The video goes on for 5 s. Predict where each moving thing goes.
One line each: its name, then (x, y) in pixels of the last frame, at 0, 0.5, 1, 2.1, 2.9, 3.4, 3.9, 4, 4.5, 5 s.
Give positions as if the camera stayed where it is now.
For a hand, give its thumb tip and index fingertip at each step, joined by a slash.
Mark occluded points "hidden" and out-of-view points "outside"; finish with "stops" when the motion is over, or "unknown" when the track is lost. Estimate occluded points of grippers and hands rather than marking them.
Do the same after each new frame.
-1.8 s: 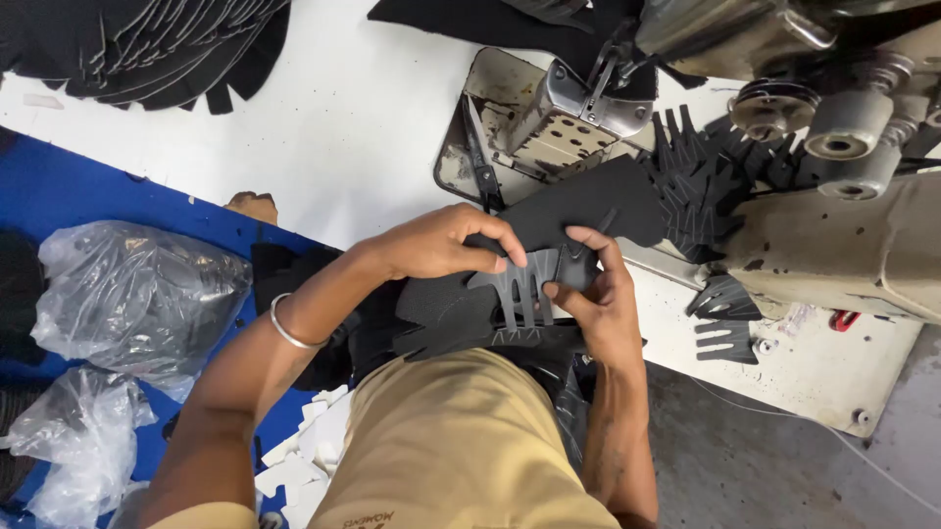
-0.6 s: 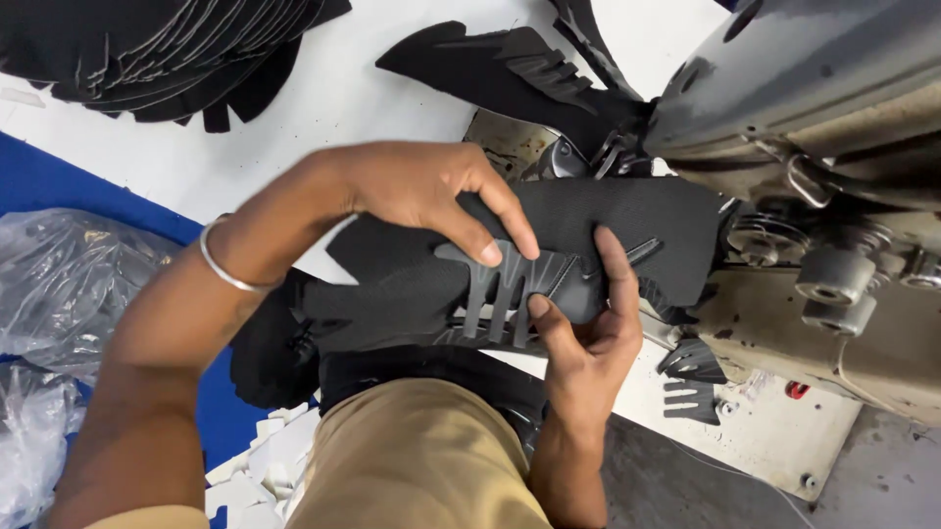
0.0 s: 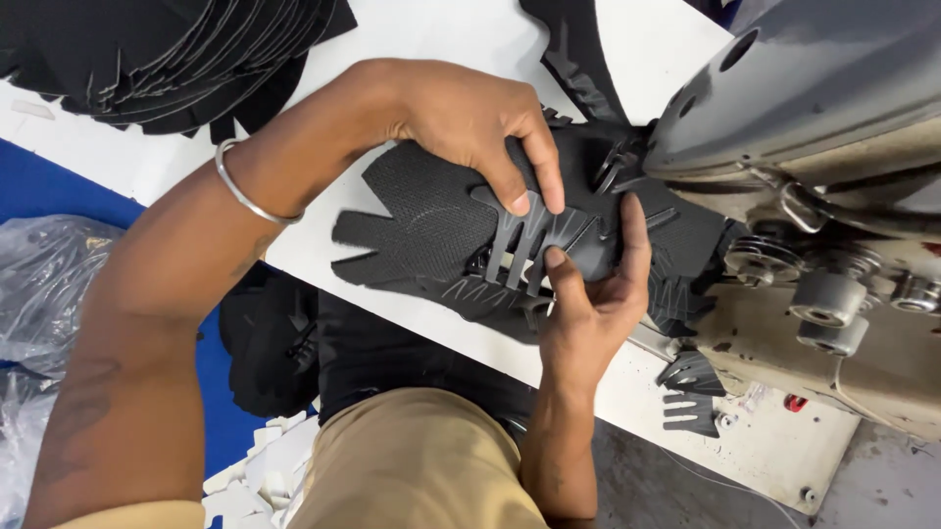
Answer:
black fabric shoe upper: (500, 217) (502, 209) (499, 203) (508, 204) (519, 162) (541, 173) (529, 171) (523, 173) (510, 171) (521, 163)
grey comb-shaped overlay: (531, 238) (541, 211) (540, 207) (548, 207) (572, 194) (568, 196) (562, 194) (557, 196) (547, 188) (555, 188)
left hand: (519, 218)/(553, 208) (530, 193)/(566, 178) (526, 191)/(567, 174) (542, 139)/(566, 71) (565, 246)/(591, 224) (580, 250)/(589, 231) (564, 253)/(584, 236) (545, 259)/(582, 230) (539, 254)/(574, 221) (556, 252)/(576, 230)
right hand: (552, 253)/(626, 198) (570, 223)/(632, 176) (573, 220)/(632, 176) (613, 259)/(653, 248) (593, 251)/(582, 234) (614, 247)/(631, 216) (600, 240)/(622, 208) (604, 241)/(622, 209) (581, 234)/(615, 205) (600, 239)/(619, 204)

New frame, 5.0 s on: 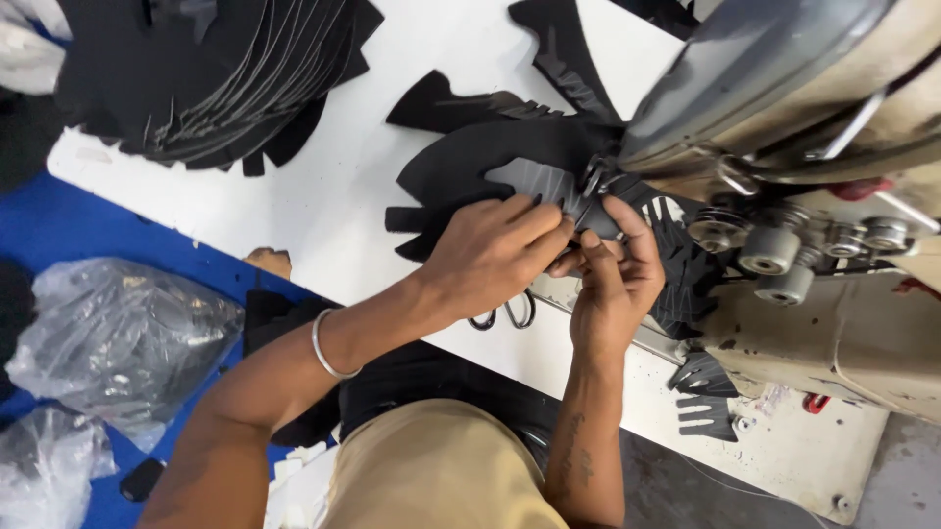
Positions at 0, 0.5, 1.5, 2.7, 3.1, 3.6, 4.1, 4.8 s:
black fabric shoe upper: (512, 169) (517, 165) (511, 199) (548, 203) (562, 214) (565, 195) stops
grey comb-shaped overlay: (541, 187) (548, 187) (544, 202) (564, 219) (571, 238) (586, 225) (595, 212) (595, 212)
black fabric shoe upper: (522, 100) (522, 100) (522, 100) (522, 100) (522, 100) (522, 100) (522, 100) (400, 98)
left hand: (547, 246)/(563, 224) (547, 260)/(567, 219) (571, 193)/(563, 170) (560, 192)/(569, 177) (562, 207)/(568, 186) (571, 200)/(578, 177) (510, 168)/(517, 147) (420, 136)/(387, 123)
right hand: (589, 235)/(604, 203) (576, 230)/(605, 203) (578, 215)/(610, 187) (600, 296)/(665, 251) (647, 305)/(685, 263) unknown

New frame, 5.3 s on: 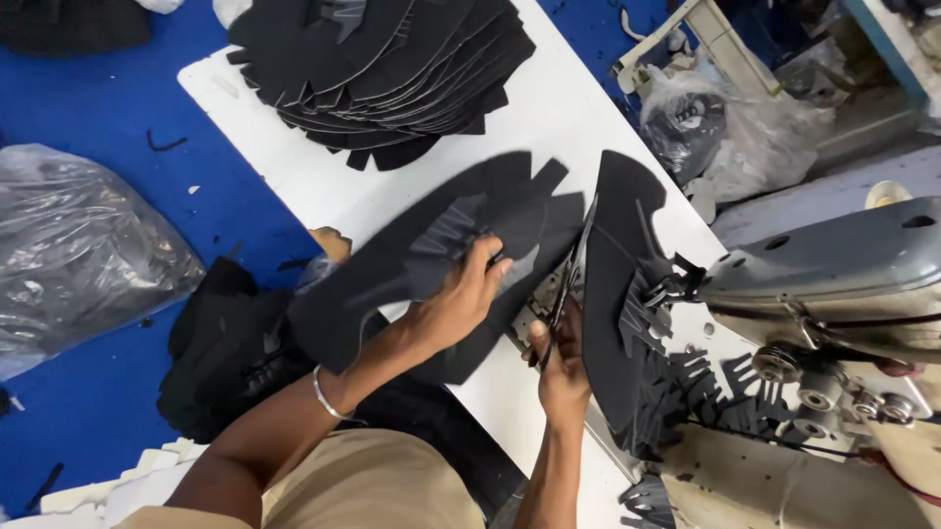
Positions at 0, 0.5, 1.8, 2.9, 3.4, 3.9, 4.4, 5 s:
black fabric shoe upper: (620, 287) (620, 287) (611, 308) (630, 286) (621, 283) (619, 287) (615, 290) (624, 292)
grey comb-shaped overlay: (643, 314) (643, 314) (633, 318) (631, 324) (625, 325) (625, 330) (627, 331) (635, 335)
black fabric shoe upper: (448, 257) (405, 54) hidden hidden hidden hidden hidden hidden
right hand: (535, 326)/(556, 292) (578, 388)/(584, 371) (639, 321)/(651, 307) (662, 329)/(668, 328) (656, 327)/(657, 317) (657, 325)/(651, 328) (653, 324)/(654, 330) (673, 339)/(668, 341)

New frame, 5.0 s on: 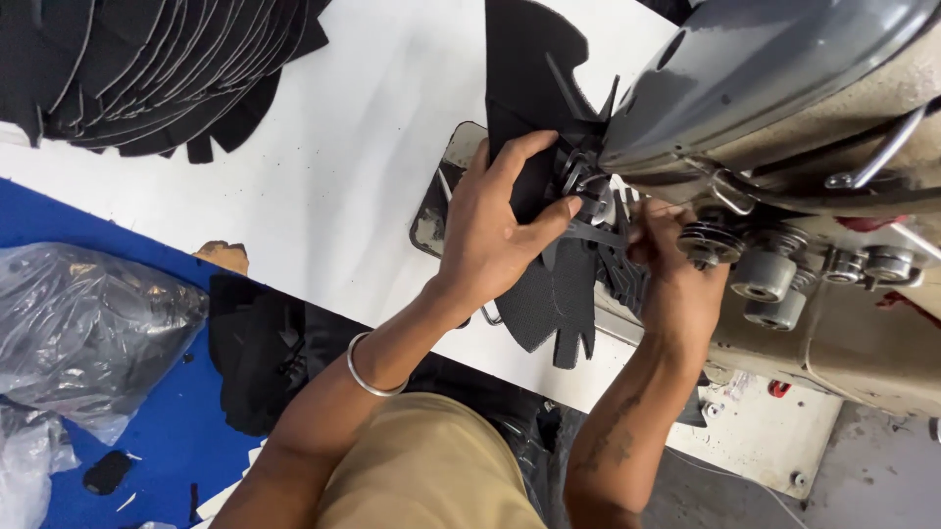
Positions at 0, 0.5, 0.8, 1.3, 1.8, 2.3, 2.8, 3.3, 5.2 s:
black fabric shoe upper: (547, 184) (543, 184) (533, 190) (511, 196) (509, 163) (514, 167) (508, 163) (512, 187) (551, 164)
grey comb-shaped overlay: (578, 234) (571, 237) (560, 238) (537, 201) (550, 169) (556, 169) (552, 165) (551, 181) (577, 199)
left hand: (577, 205)/(548, 134) (564, 206)/(548, 141) (545, 207)/(541, 145) (545, 185)/(577, 149) (578, 169)/(584, 156) (583, 164)/(603, 161) (579, 162)/(604, 157) (558, 168)/(600, 142) (562, 172)/(572, 142)
right hand: (646, 209)/(641, 213) (599, 208)/(613, 177) (592, 213)/(603, 179) (566, 216)/(601, 178) (570, 203)/(607, 192) (568, 199)/(604, 194) (563, 197)/(600, 191) (597, 267)/(660, 249) unknown

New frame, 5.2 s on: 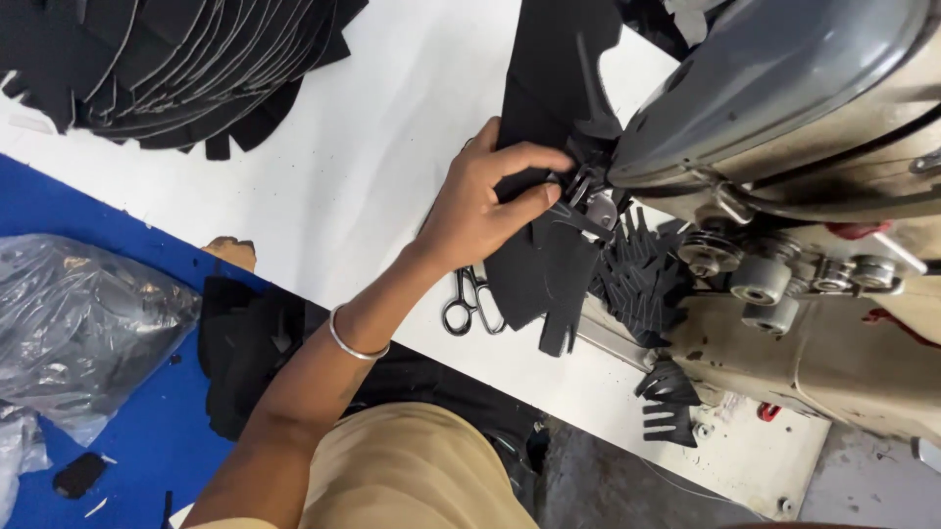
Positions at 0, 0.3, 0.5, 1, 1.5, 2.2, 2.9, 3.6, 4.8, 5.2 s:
black fabric shoe upper: (547, 184) (535, 204) (501, 210) (504, 184) (536, 188) (539, 179) (544, 185) (545, 189) (541, 185) (542, 181)
grey comb-shaped overlay: (570, 217) (577, 222) (571, 236) (564, 231) (544, 223) (559, 216) stops
left hand: (557, 191)/(567, 164) (560, 235)/(559, 212) (558, 257)/(554, 223) (555, 233)/(549, 213) (542, 201)/(558, 171) (542, 213)/(548, 170) (545, 212)/(553, 172) (546, 214)/(555, 174) (551, 211)/(554, 168) (550, 208)/(552, 165)

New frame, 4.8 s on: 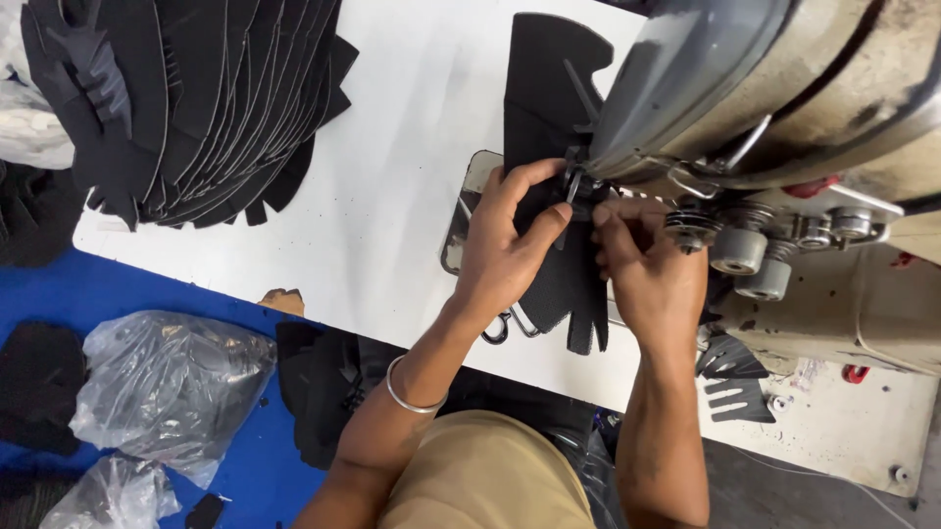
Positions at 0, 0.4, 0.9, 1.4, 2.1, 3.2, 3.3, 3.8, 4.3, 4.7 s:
black fabric shoe upper: (551, 184) (552, 180) (551, 184) (550, 187) (552, 186) (549, 196) (545, 199) (537, 212) (533, 225) (509, 208)
grey comb-shaped overlay: (576, 217) (577, 213) (580, 215) (579, 215) (581, 212) (573, 217) (570, 219) (561, 217) (562, 211) (552, 199)
left hand: (566, 207)/(561, 164) (564, 204)/(558, 161) (573, 214)/(555, 165) (569, 213)/(553, 163) (574, 212)/(553, 164) (556, 220)/(546, 170) (552, 220)/(544, 168) (547, 213)/(565, 161) (544, 202)/(567, 161) (544, 184)/(581, 133)
right hand: (606, 208)/(605, 207) (595, 209)/(592, 224) (609, 213)/(595, 235) (597, 218)/(596, 229) (606, 216)/(605, 226) (597, 223)/(619, 175) (596, 225)/(602, 183) (574, 227)/(592, 183) (563, 229)/(582, 194) (555, 220)/(597, 198)

